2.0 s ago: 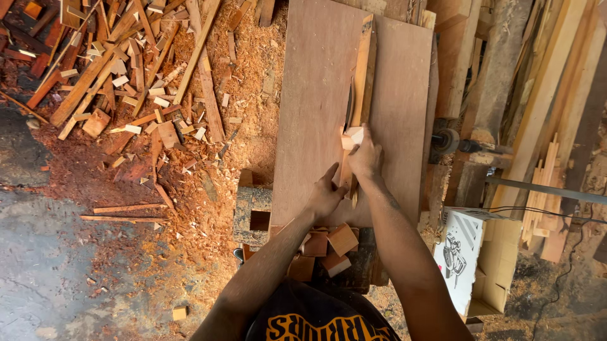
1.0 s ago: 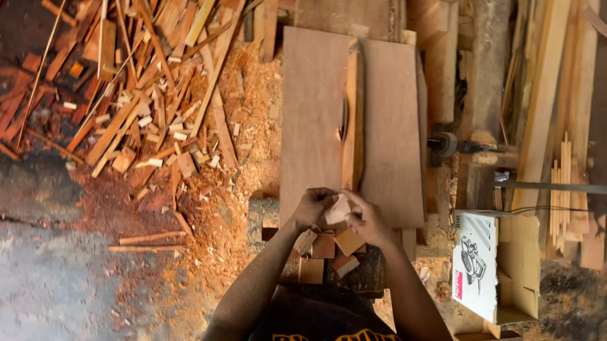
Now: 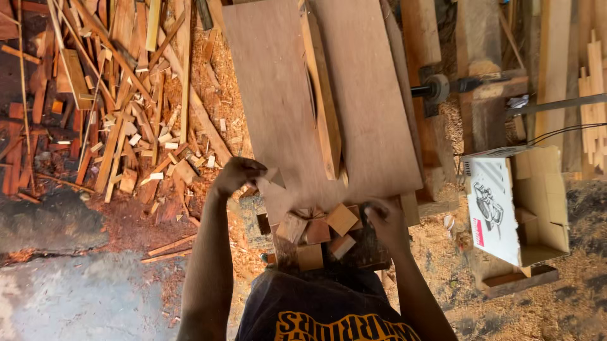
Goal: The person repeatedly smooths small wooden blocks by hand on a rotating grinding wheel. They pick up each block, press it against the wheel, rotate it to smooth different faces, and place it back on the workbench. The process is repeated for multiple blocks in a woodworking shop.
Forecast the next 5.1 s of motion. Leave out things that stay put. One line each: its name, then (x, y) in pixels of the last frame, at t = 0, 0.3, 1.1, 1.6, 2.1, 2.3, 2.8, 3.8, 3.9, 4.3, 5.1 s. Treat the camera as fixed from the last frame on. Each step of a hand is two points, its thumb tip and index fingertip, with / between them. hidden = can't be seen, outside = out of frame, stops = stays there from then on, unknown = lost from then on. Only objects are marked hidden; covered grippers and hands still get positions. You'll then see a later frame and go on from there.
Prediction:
pale faceted wooden block: (271, 181) (328, 225) hidden hidden hidden hidden hidden hidden hidden hidden hidden
light brown wooden block: (291, 228) (291, 228) (291, 228) (291, 228) (291, 228) (291, 228) (291, 228) (291, 228) (311, 240) (312, 230) (335, 165)
reddish square wooden block: (318, 231) (318, 231) (318, 231) (318, 231) (328, 227) (335, 233) (334, 232) (330, 226) (329, 226) (320, 228) (320, 228)
tan square wooden block: (341, 220) (341, 220) (341, 220) (338, 213) (357, 221) (359, 219) (358, 224) hidden hidden hidden (344, 228)
left hand: (262, 173)/(264, 172) (314, 216)/(316, 209) (314, 225)/(325, 209) (308, 237)/(296, 218) (315, 228)/(309, 216) (321, 236)/(320, 223) (314, 230)/(324, 220) (295, 266)/(299, 237) (311, 277)/(316, 238) (320, 271)/(320, 240) (313, 190)/(305, 175)
right hand: (368, 211)/(367, 199) (329, 230)/(330, 204) (518, 242)/(519, 247) (325, 258)/(326, 210) (337, 247)/(348, 220) (341, 244)/(350, 224) (343, 246)/(350, 228) (339, 224)/(352, 211) (338, 222)/(351, 208) (350, 228)/(358, 212) (329, 185)/(329, 154)

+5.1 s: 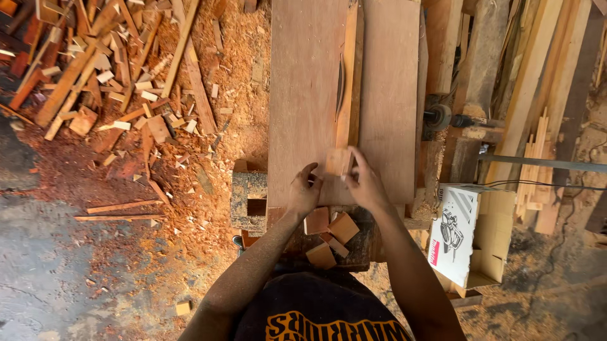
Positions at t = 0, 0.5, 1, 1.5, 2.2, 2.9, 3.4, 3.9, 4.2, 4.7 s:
light brown wooden block: (339, 162) (336, 135) (335, 107) (342, 93) (341, 166) (304, 71) (295, 194) (360, 204) (351, 196) (331, 171)
left hand: (321, 178)/(315, 162) (332, 176)/(324, 145) (329, 160)/(317, 138) (310, 170)/(301, 153) (328, 175)/(333, 175) (302, 72)/(295, 66) (286, 189)/(289, 180) (316, 185)/(319, 174) (287, 170)/(273, 155) (324, 173)/(324, 169)
right hand: (343, 177)/(350, 147) (341, 147)/(347, 116) (341, 117)/(348, 89) (347, 101)/(352, 73) (344, 185)/(358, 156) (364, 213)/(369, 200) (338, 209)/(340, 190) (365, 208)/(372, 193) (350, 200)/(363, 174) (338, 184)/(342, 153)

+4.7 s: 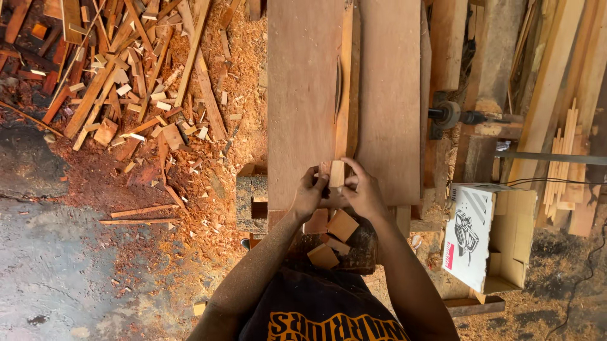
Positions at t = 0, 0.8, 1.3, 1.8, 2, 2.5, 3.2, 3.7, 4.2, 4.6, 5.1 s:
light brown wooden block: (332, 173) (339, 138) (340, 102) (346, 93) (346, 125) (346, 193) (334, 200) (337, 157) (339, 116) (340, 96) (335, 194)
left hand: (326, 175)/(325, 170) (341, 176)/(326, 144) (331, 158)/(312, 136) (302, 173)/(289, 155) (303, 176)/(296, 165) (320, 199)/(325, 189) (330, 195)/(337, 190) (339, 197)/(331, 167) (350, 164)/(339, 130) (345, 207)/(333, 182) (327, 190)/(331, 188)
right hand: (339, 187)/(343, 155) (347, 150)/(348, 121) (350, 116)/(353, 87) (354, 102)/(358, 76) (355, 134)/(352, 109) (351, 208)/(363, 181) (343, 214)/(342, 183) (343, 168)/(349, 141) (345, 124)/(354, 97) (347, 102)/(353, 75) (342, 206)/(343, 177)

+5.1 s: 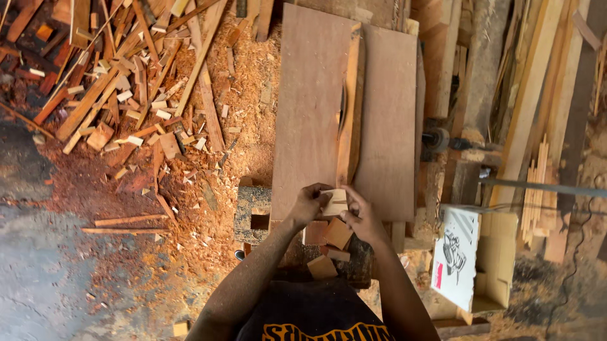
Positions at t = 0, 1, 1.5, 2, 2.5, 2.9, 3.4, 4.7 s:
light brown wooden block: (334, 202) (302, 169) (328, 187) (326, 186) (331, 151) (336, 120) (343, 171) (309, 212)
left hand: (326, 198)/(330, 196) (301, 157)/(304, 157) (321, 187)/(322, 185) (316, 177)/(321, 173) (338, 185)/(328, 157) (324, 184)/(321, 164) (301, 200)/(299, 189) (302, 204)/(304, 200)
right hand: (341, 213)/(343, 186) (352, 205)/(354, 194) (329, 196)/(341, 168) (334, 197)/(340, 169) (335, 162)/(345, 137) (340, 131)/(348, 107) (350, 178)/(355, 154) (334, 226)/(341, 205)

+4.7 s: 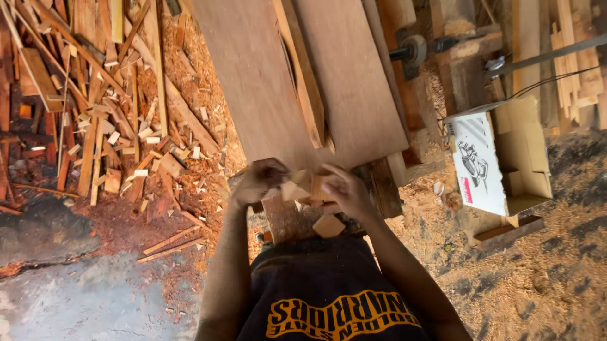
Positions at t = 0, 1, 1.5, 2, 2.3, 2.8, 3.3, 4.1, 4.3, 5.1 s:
orange-red wooden block with pale sides: (331, 208) (331, 208) (331, 208) (342, 219) (335, 205) (321, 183) (313, 134) (299, 87) (304, 80) (330, 175)
left hand: (286, 180)/(288, 176) (305, 222)/(305, 213) (308, 189)/(311, 191) (246, 208)/(231, 203) (329, 217)/(328, 208) (311, 185)/(309, 171) (317, 174)/(303, 143) (293, 171)/(296, 164) (286, 178)/(288, 173) (326, 187)/(320, 186)
right hand: (323, 191)/(325, 168) (441, 211)/(444, 208) (356, 240)/(354, 215) (354, 232)/(351, 206) (341, 222)/(349, 199) (329, 195)/(324, 163) (312, 144)/(311, 113) (299, 95)/(300, 64) (305, 91)/(305, 60) (331, 193)/(337, 164)

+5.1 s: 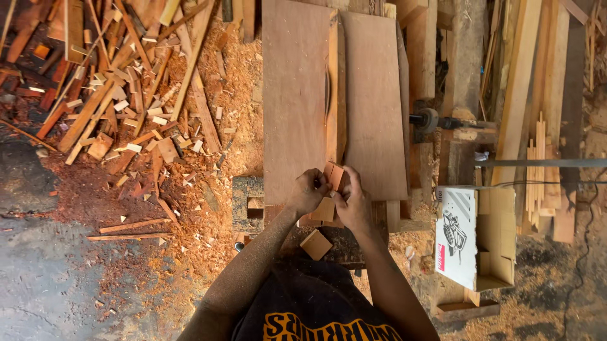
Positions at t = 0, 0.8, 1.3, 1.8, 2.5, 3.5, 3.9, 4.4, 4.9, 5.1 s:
orange-red wooden block with pale sides: (334, 177) (343, 169) (333, 180) (333, 154) (328, 109) (335, 168) (344, 185) (353, 185) (336, 177) (333, 170)
thin orange wood offcut: (327, 171) (316, 188) hidden hidden hidden hidden hidden hidden hidden hidden
thin orange wood offcut: hidden hidden hidden hidden hidden hidden (332, 177) (310, 186) hidden hidden
left hand: (330, 184)/(324, 183) (315, 189)/(313, 185) (325, 175)/(330, 171) (323, 161)/(319, 151) (331, 144)/(313, 120) (329, 175)/(324, 171) (338, 188)/(322, 183) (305, 190)/(307, 188) (328, 172)/(333, 171) (326, 166)/(332, 164)
right hand: (334, 190)/(348, 164) (335, 184)/(356, 168) (330, 191)/(341, 176) (338, 169)/(338, 141) (336, 122)/(340, 97) (342, 183)/(350, 156) (341, 198)/(356, 171) (350, 197)/(365, 178) (338, 189)/(352, 167) (341, 184)/(347, 153)

